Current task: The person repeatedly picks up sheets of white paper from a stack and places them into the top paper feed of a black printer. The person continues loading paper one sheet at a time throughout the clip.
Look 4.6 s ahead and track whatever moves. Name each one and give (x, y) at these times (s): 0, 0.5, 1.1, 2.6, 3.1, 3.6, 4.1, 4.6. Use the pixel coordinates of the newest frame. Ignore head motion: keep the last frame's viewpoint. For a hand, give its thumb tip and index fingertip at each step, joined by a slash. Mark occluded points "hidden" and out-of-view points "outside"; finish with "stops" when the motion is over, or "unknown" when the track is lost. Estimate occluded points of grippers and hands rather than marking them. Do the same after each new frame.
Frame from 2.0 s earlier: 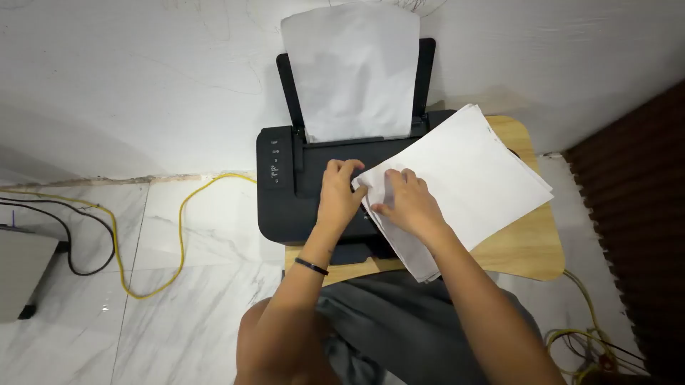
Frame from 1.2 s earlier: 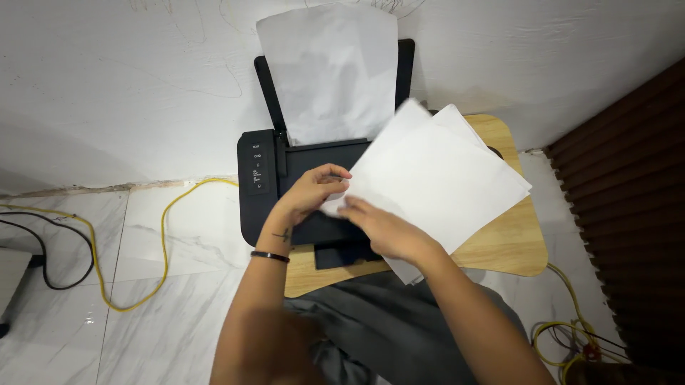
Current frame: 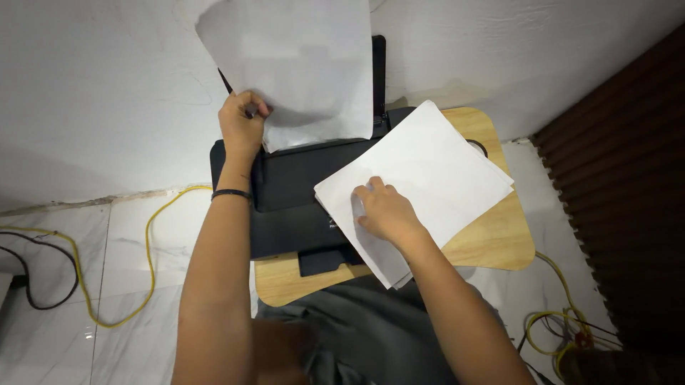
white paper sheet: (300, 66) (288, 66) (298, 73) (298, 77) (309, 75) (304, 77) (304, 83) (304, 83)
white paper sheet: (414, 189) (414, 189) (414, 189) (414, 189) (414, 189) (414, 189) (414, 189) (411, 209)
left hand: (265, 111)/(262, 111) (255, 114)/(258, 115) (270, 146)/(265, 118) (248, 108)/(245, 97) (263, 99)/(243, 70) (256, 103)/(231, 63) (320, 201)/(314, 179) (340, 207)/(335, 193)
right hand: (361, 222)/(358, 193) (360, 222)/(357, 193) (360, 222)/(358, 193) (359, 222)/(359, 195) (357, 220)/(358, 193) (358, 220)/(358, 192) (358, 221)/(359, 195) (343, 214)/(359, 197)

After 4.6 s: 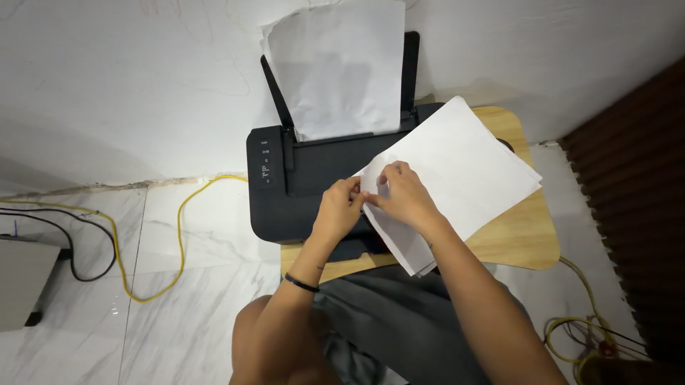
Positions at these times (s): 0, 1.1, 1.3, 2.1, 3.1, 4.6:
white paper sheet: (447, 182) (448, 181) (449, 181) (449, 181) (448, 201) (460, 183)
left hand: (366, 193)/(361, 180) (368, 181)/(363, 174) (371, 183)/(363, 173) (366, 181)/(365, 174) (365, 163)/(363, 161) (389, 187)/(385, 181)
right hand: (368, 199)/(384, 184) (370, 195)/(380, 186) (371, 198)/(379, 186) (372, 195)/(380, 186) (378, 165)/(381, 161) (428, 123)/(432, 127)

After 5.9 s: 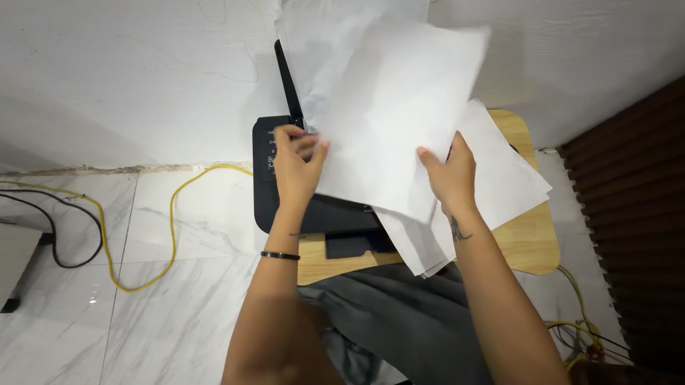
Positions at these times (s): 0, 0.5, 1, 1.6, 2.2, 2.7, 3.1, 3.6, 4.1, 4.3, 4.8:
white paper sheet: (398, 118) (364, 125) (401, 75) (334, 116) (353, 82) (373, 60) (368, 61) (361, 61) stops
white paper sheet: (482, 187) (482, 187) (482, 187) (482, 187) (482, 187) (482, 187) (482, 187) (482, 187) (466, 186) (469, 192) (467, 185)
left hand: (325, 143)/(305, 136) (321, 154)/(320, 139) (334, 82)/(335, 71) (306, 84)/(302, 78) (319, 77)/(298, 47) (351, 22)/(371, 10) unknown
right hand: (418, 150)/(429, 135) (409, 153)/(416, 132) (442, 128)/(471, 106) (437, 129)/(461, 111) (432, 141)/(446, 128) (440, 136)/(455, 123) (441, 135)/(455, 122) (429, 142)/(441, 130) (399, 163)/(399, 144) (392, 161)/(391, 157) (392, 162)/(393, 160)

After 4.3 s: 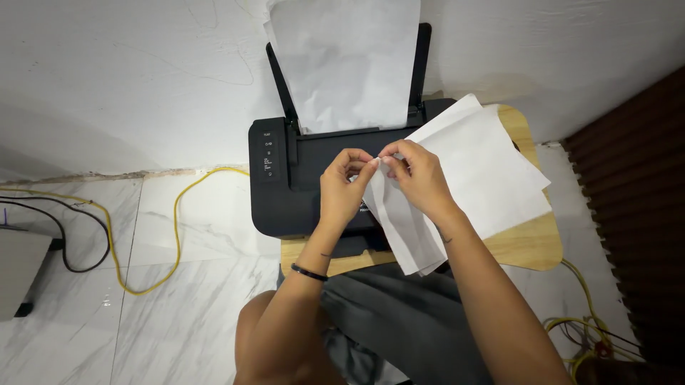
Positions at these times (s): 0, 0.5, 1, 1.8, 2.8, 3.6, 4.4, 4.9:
white paper sheet: (455, 186) (453, 180) (406, 119) (379, 112) (346, 54) stops
left hand: (375, 163)/(370, 162) (380, 171)/(364, 155) (326, 144)/(325, 134) (325, 140)/(329, 119) (318, 85)/(299, 41) (303, 118)/(291, 51) (295, 95)/(301, 80) (309, 100)/(316, 82)
right hand: (384, 158)/(383, 154) (384, 159)/(384, 157) (428, 135)/(468, 122) (416, 141)/(421, 132) (430, 121)/(437, 106) (421, 122)/(432, 104) (428, 120)/(440, 103) (435, 118)/(447, 101)

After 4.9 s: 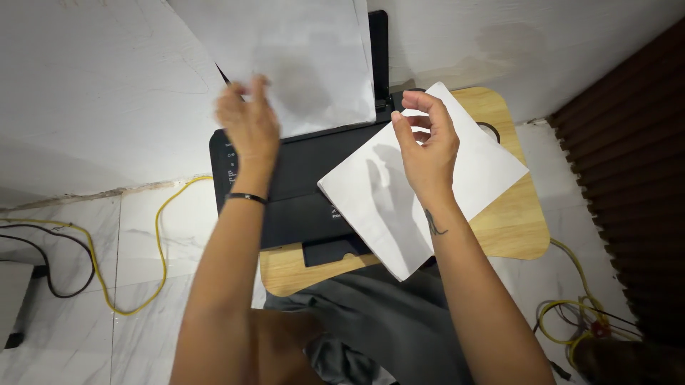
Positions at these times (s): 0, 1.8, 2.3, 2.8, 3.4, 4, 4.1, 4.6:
white paper sheet: (423, 179) (423, 179) (423, 179) (418, 183) (382, 110) (357, 82) (354, 82) (304, 49)
left hand: (268, 106)/(272, 86) (283, 3)/(290, 4) (309, 135)/(311, 122) (332, 207)/(321, 192) (292, 161)/(299, 161) (279, 155)/(265, 139) (277, 144)/(270, 125) (258, 103)/(261, 72)
right hand: (395, 117)/(405, 98) (407, 113)/(414, 95) (391, 130)/(396, 120) (344, 216)/(352, 197) (389, 141)/(424, 130) (383, 141)/(392, 125) (381, 140)/(390, 123) (388, 127)/(415, 99)

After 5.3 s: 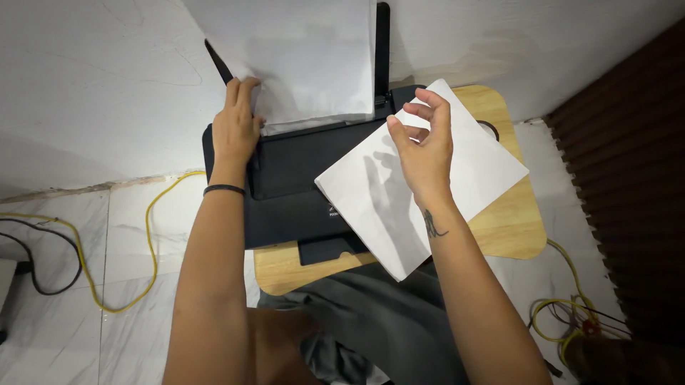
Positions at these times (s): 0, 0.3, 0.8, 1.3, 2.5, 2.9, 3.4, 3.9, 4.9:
left hand: (261, 120)/(256, 83) (258, 118)/(256, 99) (258, 116)/(262, 102) (243, 95)/(254, 74) unknown
right hand: (390, 122)/(417, 94) (394, 118)/(422, 90) (400, 115)/(427, 88) (408, 114)/(432, 88) (417, 109)/(437, 87) (420, 110)/(439, 88) (414, 110)/(433, 87) stops

